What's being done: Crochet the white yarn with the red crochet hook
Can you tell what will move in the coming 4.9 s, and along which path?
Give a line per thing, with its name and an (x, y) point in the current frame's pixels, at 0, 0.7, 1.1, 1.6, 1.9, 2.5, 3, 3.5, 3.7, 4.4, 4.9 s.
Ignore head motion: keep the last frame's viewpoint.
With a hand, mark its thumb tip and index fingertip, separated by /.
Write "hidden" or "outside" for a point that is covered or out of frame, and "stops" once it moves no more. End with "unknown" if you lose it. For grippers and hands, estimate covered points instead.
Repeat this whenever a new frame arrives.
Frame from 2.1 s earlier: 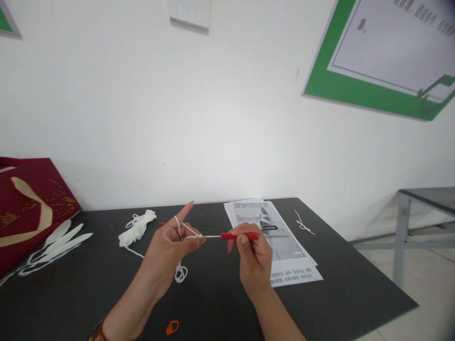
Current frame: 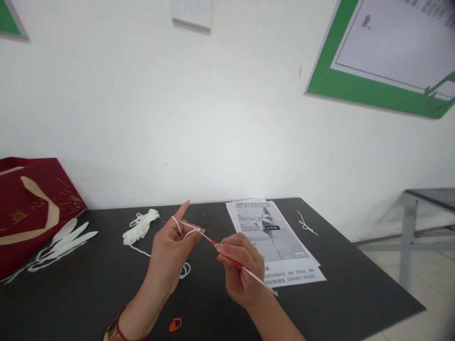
red crochet hook: (227, 256) (228, 251) (231, 237) (227, 244) (225, 254) (241, 242) (249, 236) (237, 227) (236, 226) (232, 228) (237, 227)
white yarn strand with stitches: (195, 230) (195, 225) (195, 225) (195, 227) (199, 227) (201, 233) (206, 239) (201, 234) stops
left hand: (204, 227)/(188, 203) (198, 225)/(189, 197) (200, 224)/(187, 195) (200, 227)/(192, 200) (202, 228)/(183, 195) (206, 232)/(193, 201) (208, 239)/(199, 204) (206, 233)/(196, 200) (205, 238)/(200, 200) (208, 228)/(193, 198) (207, 230)/(192, 198)
right hand: (222, 258)/(216, 248) (223, 254)/(216, 247) (224, 237)/(221, 232) (226, 244)/(217, 239) (223, 254)/(215, 242) (238, 243)/(233, 239) (249, 235)/(244, 237) (240, 220)/(236, 226) (237, 220)/(234, 224) (234, 222)/(230, 224) (239, 221)/(236, 225)

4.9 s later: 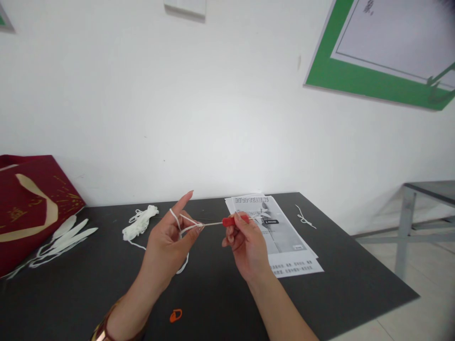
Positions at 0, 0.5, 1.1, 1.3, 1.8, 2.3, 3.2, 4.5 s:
red crochet hook: (235, 221) (237, 221) (240, 222) (241, 228) (215, 256) (230, 247) (222, 250) (230, 248)
left hand: (204, 224)/(189, 193) (205, 227)/(186, 191) (205, 228)/(188, 191) (204, 227)/(185, 192) (198, 221)/(179, 191) (193, 219)/(184, 192) (195, 219)/(182, 192) (197, 222)/(160, 187)
right hand: (236, 214)/(233, 218) (239, 214)/(236, 218) (241, 214)/(239, 221) (241, 225)/(236, 228) (211, 263)/(203, 256) (228, 249)/(221, 240) (222, 254)/(212, 244) (228, 250)/(219, 241)

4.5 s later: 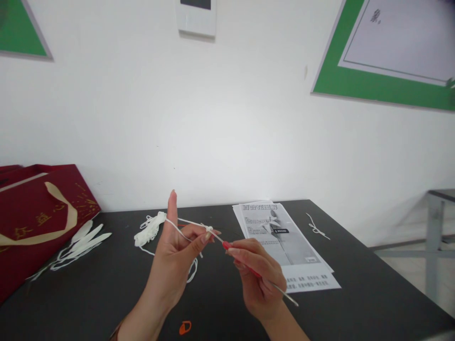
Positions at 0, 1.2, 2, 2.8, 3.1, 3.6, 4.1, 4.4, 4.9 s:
red crochet hook: (242, 260) (238, 253) (257, 242) (247, 233) (245, 232) (241, 232) (238, 234) (239, 235) (227, 260)
white yarn strand with stitches: (207, 229) (205, 232) (208, 242) (208, 239) (209, 235) stops
left hand: (209, 232)/(173, 196) (207, 235)/(184, 196) (207, 243)/(191, 196) (210, 240)/(194, 195) (211, 248)/(204, 208) (214, 242)/(204, 208) (216, 236)/(202, 202) (217, 236)/(187, 197) (216, 235)/(189, 204)
right hand: (240, 262)/(232, 253) (235, 256)/(231, 248) (259, 243)/(254, 240) (250, 226)/(243, 230) (247, 226)/(240, 229) (244, 226)/(238, 228) (240, 228)/(234, 229) (241, 229)/(235, 230) (227, 267)/(217, 252)

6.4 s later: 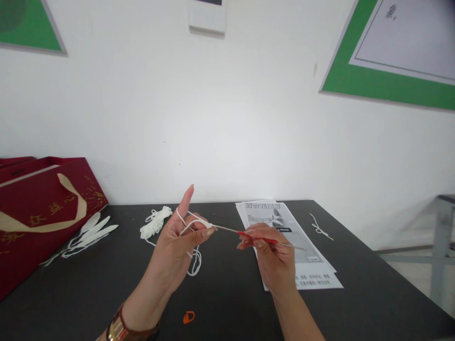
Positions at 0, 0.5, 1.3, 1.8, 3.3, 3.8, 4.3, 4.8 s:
red crochet hook: (256, 238) (259, 242) (245, 227) (245, 228) (245, 228) (251, 228) (245, 229) (240, 231)
white yarn strand with stitches: (206, 224) (207, 226) (217, 229) (219, 229) (221, 233) (221, 235) stops
left hand: (211, 226)/(193, 188) (210, 228)/(197, 191) (225, 232)/(207, 197) (225, 230)/(221, 207) (227, 235)/(216, 203) (225, 235)/(215, 202) (230, 238)/(211, 198) (228, 237)/(199, 195)
right hand: (256, 238)/(251, 235) (259, 242)/(254, 240) (247, 222)/(241, 223) (248, 223)/(240, 223) (246, 222)/(241, 223) (253, 220)/(247, 225) (248, 222)/(242, 225) (243, 224)/(237, 229)

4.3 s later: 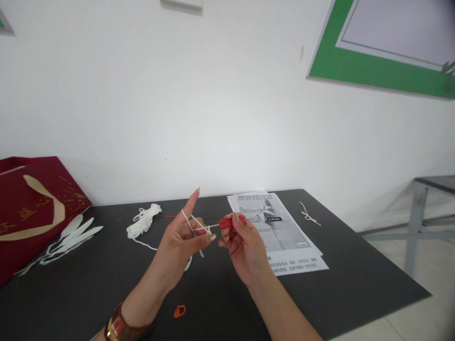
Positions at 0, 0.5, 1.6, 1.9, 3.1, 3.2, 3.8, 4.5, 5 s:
red crochet hook: (232, 222) (227, 224) (228, 225) (229, 225) (231, 227) (234, 228) (249, 226) (247, 235) (233, 243)
white yarn strand with stitches: (207, 229) (204, 230) (208, 233) (208, 233) (205, 242) (205, 242) (207, 248) (205, 243) (201, 224)
left hand: (215, 232)/(196, 192) (213, 231)/(184, 190) (216, 234)/(192, 191) (215, 234)/(189, 190) (213, 244)/(203, 199) (214, 245)/(204, 199) (215, 249)/(207, 202) (213, 244)/(206, 203) (204, 223)/(189, 190)
right hand: (235, 215)/(229, 217) (229, 216)/(223, 222) (230, 217)/(224, 223) (230, 217)/(224, 223) (235, 219)/(229, 226) (237, 219)/(232, 227) (252, 218)/(247, 227) (245, 232)/(240, 237) (230, 244)/(224, 237)

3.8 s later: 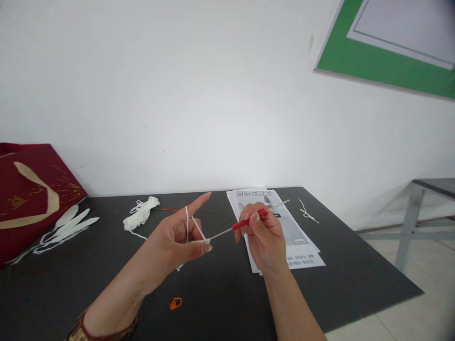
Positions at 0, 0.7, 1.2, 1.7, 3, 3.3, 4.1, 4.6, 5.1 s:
red crochet hook: (250, 220) (247, 228) (233, 237) (235, 223) (221, 232) (224, 222) (242, 217) (247, 217) (251, 221)
white yarn strand with stitches: (205, 241) (203, 236) (199, 217) (196, 219) (194, 220) (198, 228) (208, 240) (211, 245) (211, 246)
left hand: (214, 242)/(207, 195) (212, 238)/(205, 196) (203, 216)/(187, 181) (201, 219)/(199, 188) (201, 223)/(192, 182) (208, 229)/(197, 186) (216, 240)/(205, 193) (217, 247)/(210, 197) (217, 246)/(209, 198)
right hand: (253, 212)/(248, 221) (245, 226)/(240, 231) (229, 238)/(224, 230) (237, 223)/(232, 220) (219, 236)/(212, 229) (223, 221)/(220, 220) (246, 209)/(240, 217) (251, 210)/(245, 217) (254, 215)/(247, 222)

